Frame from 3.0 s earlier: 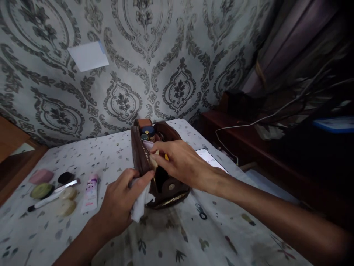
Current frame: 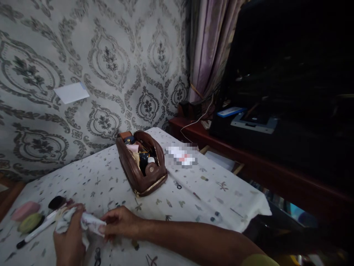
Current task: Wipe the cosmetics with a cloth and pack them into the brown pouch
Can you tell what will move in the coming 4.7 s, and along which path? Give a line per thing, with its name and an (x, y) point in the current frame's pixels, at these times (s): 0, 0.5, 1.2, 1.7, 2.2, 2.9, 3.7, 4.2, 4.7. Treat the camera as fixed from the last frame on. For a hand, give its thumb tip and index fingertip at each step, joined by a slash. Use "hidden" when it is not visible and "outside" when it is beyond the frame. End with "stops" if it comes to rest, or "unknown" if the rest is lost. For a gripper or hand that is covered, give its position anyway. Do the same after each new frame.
white cloth: (66, 220) (70, 229) (78, 227) (88, 227) (96, 220) (82, 217) (94, 208) (75, 224) (76, 218)
white and pink tube with purple cartoon: (94, 224) (96, 219) (102, 217) (106, 210) (102, 206) (99, 220) (101, 207) (94, 217) (98, 230)
left hand: (82, 204)/(79, 205) (81, 209)/(78, 211) (91, 205)/(97, 197) (99, 213)/(101, 189) (107, 209)/(101, 190) (89, 206)/(93, 207) (102, 207)/(101, 192) (83, 203)/(82, 195) (90, 205)/(91, 202)
right hand: (98, 236)/(97, 229) (110, 205)/(105, 218) (110, 205)/(106, 208) (101, 213)/(108, 205) (103, 207)/(104, 218) (85, 244)/(100, 241) (98, 218)/(102, 210) (96, 228)/(94, 222) (97, 234)/(97, 225)

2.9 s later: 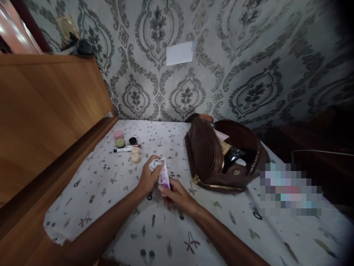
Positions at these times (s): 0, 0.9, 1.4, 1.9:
white cloth: (155, 165) (163, 164) (149, 165) (151, 162)
white and pink tube with purple cartoon: (164, 176) (168, 168) (162, 171) (162, 181)
left hand: (164, 161)/(163, 163) (170, 169)/(171, 156) (159, 156)/(156, 148) (164, 161)/(160, 158)
right hand: (157, 185)/(161, 190) (170, 176)/(167, 170) (169, 183)/(161, 174) (170, 188)/(162, 177)

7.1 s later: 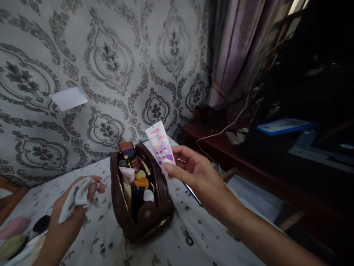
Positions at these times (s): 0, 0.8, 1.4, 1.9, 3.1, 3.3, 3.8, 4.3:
white cloth: (77, 197) (110, 165) (103, 166) stops
white and pink tube with purple cartoon: (161, 148) (131, 126) (123, 150) (123, 149) (127, 142) (139, 146) (149, 158) (153, 162)
left hand: (98, 180)/(98, 179) (108, 164)/(122, 156) (105, 165)/(114, 159) (104, 166)/(114, 157) (102, 171)/(113, 156) (103, 169)/(114, 156) (104, 168)/(114, 157) (106, 166)/(114, 158)
right hand: (162, 163)/(161, 154) (118, 139)/(124, 128) (116, 146)/(121, 143) (119, 145)/(122, 144) (125, 134)/(127, 134) (133, 134)/(132, 135) (132, 147)/(131, 146) (134, 152)/(132, 147)

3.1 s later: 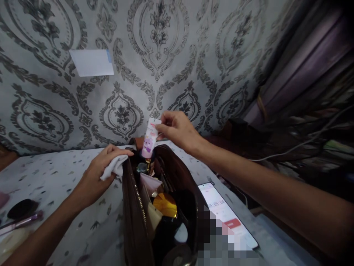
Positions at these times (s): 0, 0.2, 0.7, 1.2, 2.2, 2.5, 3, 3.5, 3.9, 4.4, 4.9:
white cloth: (114, 167) (116, 166) (116, 166) (117, 165) (118, 165) (109, 169) (63, 257) outside outside outside outside
white and pink tube with purple cartoon: (150, 138) (164, 148) (169, 165) (171, 171) (167, 167) (167, 167) (163, 169) stops
small green jar: outside outside outside outside outside outside outside outside outside (6, 249) outside
left hand: (114, 170)/(133, 155) (116, 169)/(135, 155) (119, 169)/(135, 156) (122, 167)/(135, 157) (119, 169)/(136, 156) (113, 177)/(126, 153) (65, 263)/(74, 255) outside outside outside outside/(25, 245)
right hand: (156, 129)/(161, 130) (166, 131)/(165, 133) (158, 148)/(154, 144) (156, 154)/(152, 146) (163, 148)/(158, 146) (163, 152)/(163, 156) outside outside outside outside outside/(36, 258)

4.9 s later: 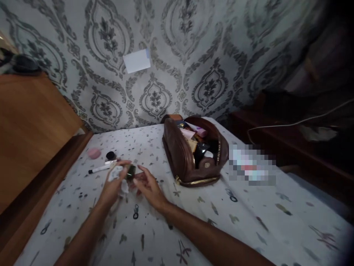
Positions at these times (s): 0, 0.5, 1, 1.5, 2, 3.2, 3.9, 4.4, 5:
white cloth: (118, 177) (132, 182) (95, 152) (91, 155) (120, 174) hidden (139, 195) (137, 191) (137, 189)
round pink jar: (95, 153) (95, 153) (99, 152) (104, 151) (134, 167) (147, 184) (152, 183) (150, 190) (150, 183)
left hand: (125, 166)/(129, 162) (130, 181)/(138, 168) (99, 152)/(97, 147) (100, 147)/(102, 143) (133, 168)/(134, 156) unknown
right hand: (133, 180)/(135, 167) (136, 179)/(135, 172) (133, 182)/(131, 177) (133, 191)/(125, 183) (140, 178)/(138, 167) (155, 180)/(150, 178) (149, 188)/(148, 172) (139, 205)/(145, 180) (143, 196)/(148, 173)

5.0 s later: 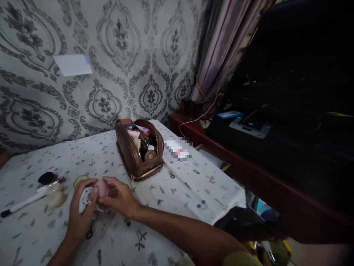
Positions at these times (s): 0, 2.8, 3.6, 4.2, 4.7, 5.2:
white cloth: (86, 199) (94, 205) (91, 198) (90, 194) (106, 193) (91, 201)
round pink jar: (103, 188) (106, 186) (102, 198) (102, 191) (114, 190) (102, 193)
left hand: (96, 187)/(97, 183) (92, 190)/(86, 178) (94, 193)/(100, 184) (92, 190)/(97, 191) (100, 191)/(108, 181) (100, 177)/(101, 176)
right hand: (93, 204)/(100, 179) (96, 205)/(112, 181) (92, 223)/(103, 190) (93, 212)/(103, 182) (94, 208)/(104, 192) (96, 210)/(98, 183)

